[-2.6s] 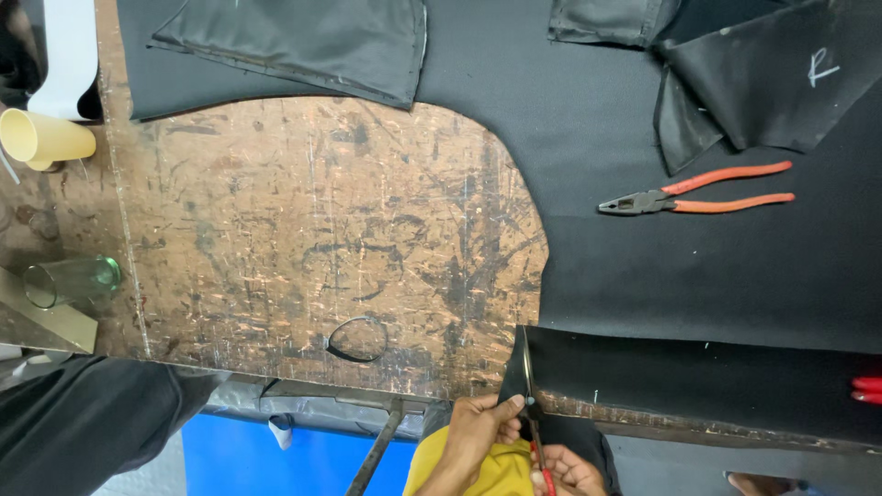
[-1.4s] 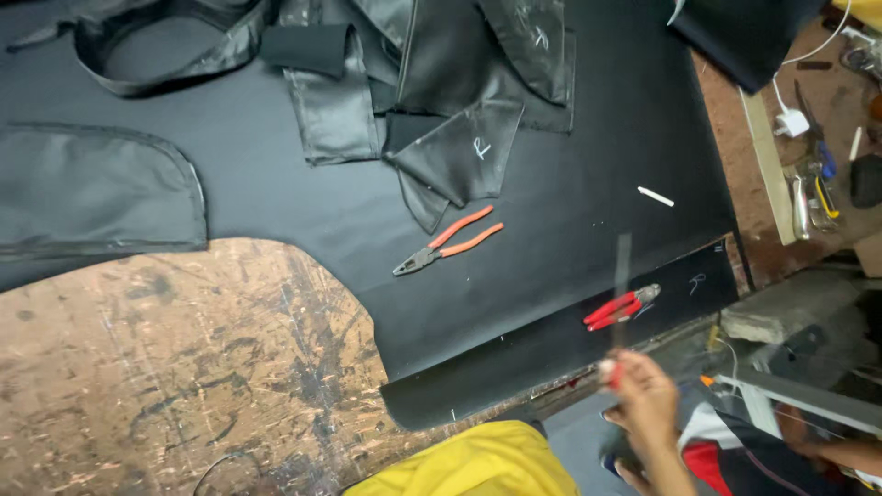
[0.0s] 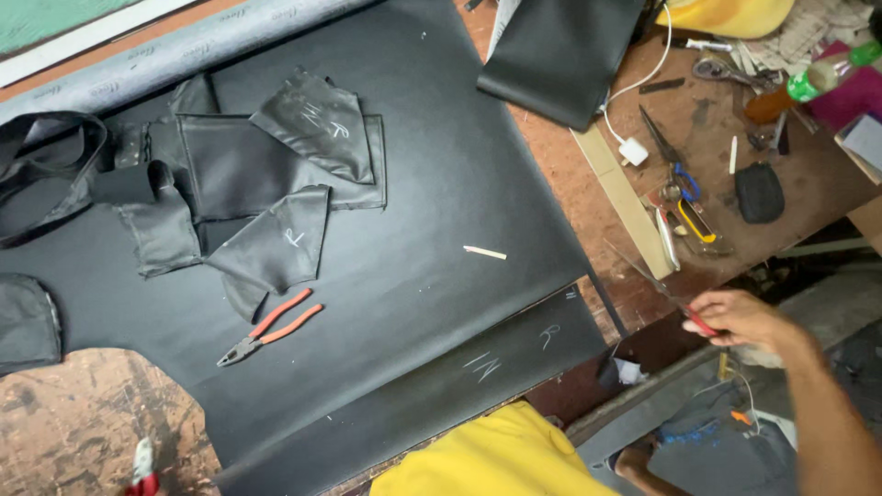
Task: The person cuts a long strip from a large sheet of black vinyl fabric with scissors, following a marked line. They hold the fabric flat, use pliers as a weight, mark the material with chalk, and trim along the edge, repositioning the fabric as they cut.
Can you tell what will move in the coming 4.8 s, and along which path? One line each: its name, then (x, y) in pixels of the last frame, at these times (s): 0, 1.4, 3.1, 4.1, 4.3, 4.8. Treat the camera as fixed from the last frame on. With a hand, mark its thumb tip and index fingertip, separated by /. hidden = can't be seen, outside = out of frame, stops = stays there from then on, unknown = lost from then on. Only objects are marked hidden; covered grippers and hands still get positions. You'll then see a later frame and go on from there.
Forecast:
red-handled scissors: (671, 296) (689, 259) (605, 244) (588, 263) stops
red-handled pliers: (143, 471) (152, 495) stops
orange-handled pliers: (267, 331) (267, 331) (276, 327) (232, 182) (220, 195) (220, 195)
white chalk stick: (485, 252) (485, 252) (485, 252) (468, 220) (489, 209) (483, 339)
triangular black vinyl piece marked R: (276, 248) (276, 248) (276, 248) (223, 153) (200, 169) (200, 169)
small rectangular black vinyl piece: (161, 231) (161, 231) (161, 231) (131, 208) (137, 221) (137, 221)
large rectangular black vinyl panel: (248, 165) (248, 165) (248, 165) (189, 119) (274, 207) (274, 207)
left hand: (236, 461)/(208, 457) (615, 339)/(622, 322) (270, 360)/(260, 327) (209, 189)/(192, 156) (209, 291)/(205, 282) (260, 493)/(238, 495)
right hand: (688, 323)/(686, 316) (725, 269)/(710, 265) (617, 272)/(611, 267) (478, 222)/(474, 216) (493, 209)/(489, 199) (469, 352)/(471, 342)

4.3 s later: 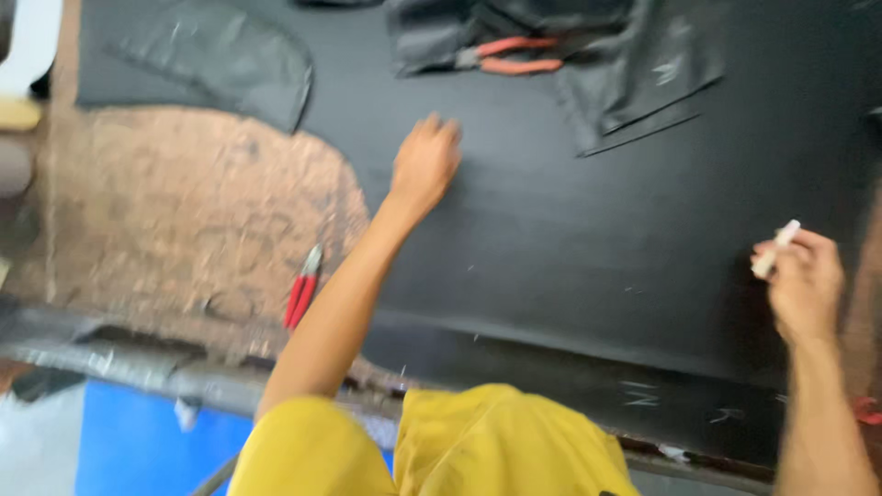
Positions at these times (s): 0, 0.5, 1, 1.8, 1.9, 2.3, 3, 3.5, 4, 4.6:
white chalk stick: (776, 248) (660, 362) (535, 371) (630, 409) (652, 426) (689, 409) (772, 370) (836, 340) (829, 351) (829, 352)
long black vinyl strip with grey backing: (579, 379) (560, 380) (581, 411) (580, 384) (572, 375) (513, 326) (601, 304) (610, 315) (569, 307) (581, 310)
left hand: (450, 153)/(452, 142) (372, 343)/(356, 333) (436, 351)/(436, 314) (387, 288)/(388, 267) (379, 279)/(373, 267) (386, 273)/(381, 264) (392, 271)/(378, 266) (382, 294)/(368, 295) (374, 288)/(360, 287) (380, 290)/(364, 286)
right hand: (781, 251)/(783, 237) (631, 363)/(636, 355) (512, 403)/(521, 368) (607, 413)/(624, 389) (637, 427)/(647, 404) (635, 338)/(647, 316) (732, 289)/(742, 289) (767, 320)/(821, 316) (780, 342)/(824, 338) (765, 356)/(832, 345)

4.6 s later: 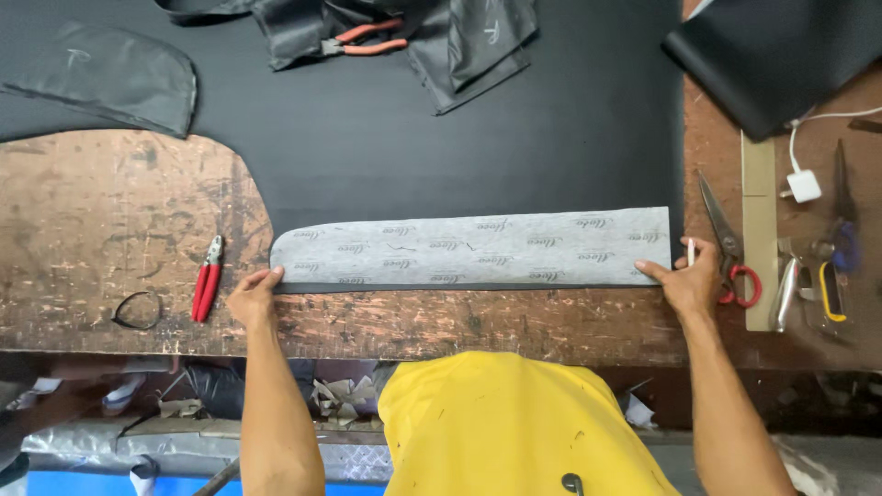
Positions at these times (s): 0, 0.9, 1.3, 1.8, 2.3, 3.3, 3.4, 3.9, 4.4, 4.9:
red-handled pliers: (208, 278) (208, 278) (208, 278) (208, 278) (208, 278) (208, 278) (208, 278) (208, 278) (212, 270) (284, 219)
white chalk stick: (690, 252) (684, 261) (683, 262) (692, 265) (696, 265) (690, 264) (702, 268) (753, 252) (719, 272) (683, 292)
long black vinyl strip with grey backing: (471, 251) (483, 252) (496, 251) (470, 254) (470, 253) (460, 253) (460, 252) (473, 248) stops
left hand: (282, 262)/(267, 262) (277, 270)/(271, 271) (277, 263)/(267, 268) (278, 270)/(269, 271) (278, 272)/(268, 272) (276, 271)/(260, 272) (274, 269)/(256, 272) (262, 274)/(254, 279) (222, 288)/(192, 272) (301, 245)/(276, 223)
right hand: (640, 266)/(690, 244) (658, 262)/(671, 262) (655, 254)/(678, 249) (663, 264)/(679, 259) (662, 267)/(678, 260) (659, 264)/(681, 261) (668, 267)/(693, 263) (716, 260)/(746, 251) unknown

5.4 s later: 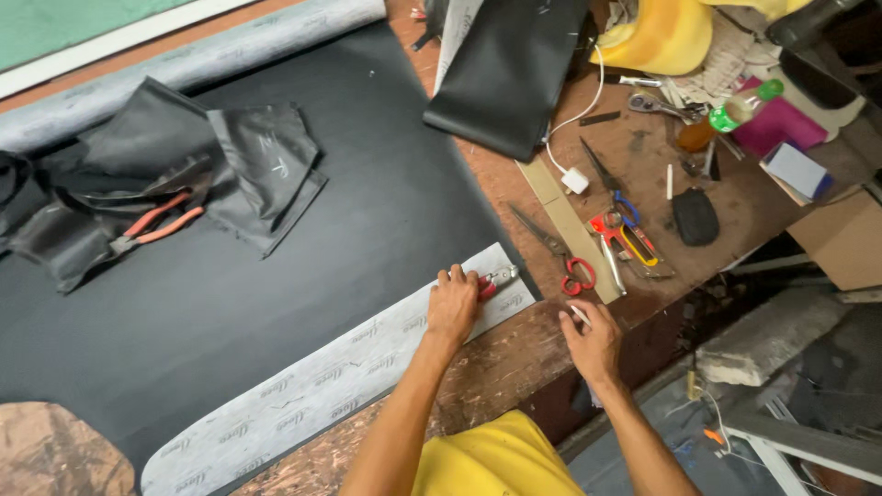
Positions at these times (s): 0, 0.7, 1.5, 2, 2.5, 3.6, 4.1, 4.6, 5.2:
orange-handled pliers: (157, 226) (157, 226) (157, 226) (172, 220) (247, 406) (210, 450) stops
white chalk stick: (579, 314) (506, 302) (465, 382) (446, 387) (426, 391) (421, 389) (284, 479) outside outside
left hand: (472, 307)/(469, 283) (327, 421)/(304, 404) (163, 270)/(148, 246) (151, 224)/(142, 208) (219, 433)/(218, 405) (228, 477)/(223, 439) (294, 480)/(302, 475) outside (377, 340)/(381, 334)
right hand: (563, 315)/(569, 302) (497, 303)/(498, 294) (451, 378)/(451, 365) (443, 376)/(449, 366) (421, 388)/(431, 383) (416, 388)/(424, 376) (297, 491)/(294, 443) (472, 382)/(467, 366) (570, 287)/(576, 271)

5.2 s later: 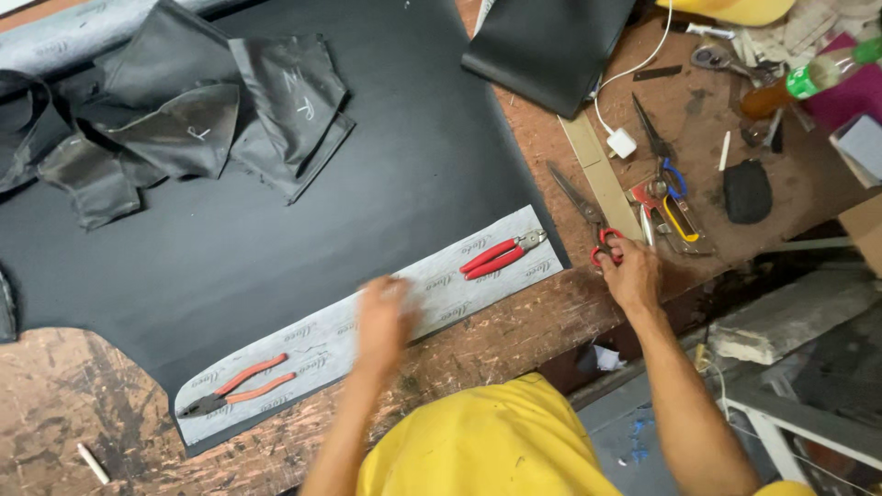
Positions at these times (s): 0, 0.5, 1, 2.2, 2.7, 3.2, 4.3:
red-handled scissors: (593, 220) (593, 218) (605, 265) (597, 315) (595, 315) (603, 313) (625, 254)
red-handled pliers: (502, 255) (522, 247) (482, 270) (470, 275) stops
long black vinyl strip with grey backing: (361, 327) (361, 327) (361, 327) (361, 327) (361, 327) (361, 327) (391, 316)
left hand: (402, 298)/(405, 292) (505, 269)/(507, 241) (479, 292)/(480, 257) (540, 269)/(532, 225) (538, 270)/(533, 228) (532, 257)/(532, 223) (534, 229)/(532, 215)
right hand: (602, 256)/(610, 241) (597, 257)/(608, 244) (614, 298)/(613, 296) (614, 343)/(601, 338) (620, 344)/(603, 337) (619, 337)/(604, 332) (617, 282)/(626, 265)

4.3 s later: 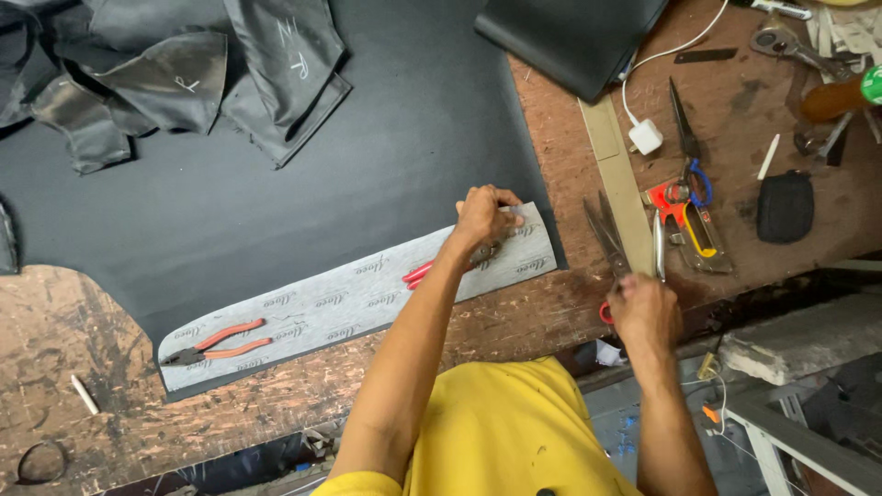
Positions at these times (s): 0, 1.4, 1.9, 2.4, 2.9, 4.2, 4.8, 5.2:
red-handled scissors: (613, 262) (621, 270) (621, 270) (621, 270) (611, 260) (615, 346) (600, 327) (595, 323)
left hand: (522, 223)/(522, 208) (529, 215)/(522, 204) (529, 213)/(519, 202) (532, 212)/(521, 201) (534, 219)/(528, 210) (547, 253)/(539, 212) stops
right hand: (601, 290)/(614, 274) (546, 237)/(554, 236) (546, 236)/(556, 236) (548, 235)/(559, 236) (602, 269)/(614, 263) (646, 392)/(624, 384) (620, 363)/(603, 358) (611, 356)/(599, 348)

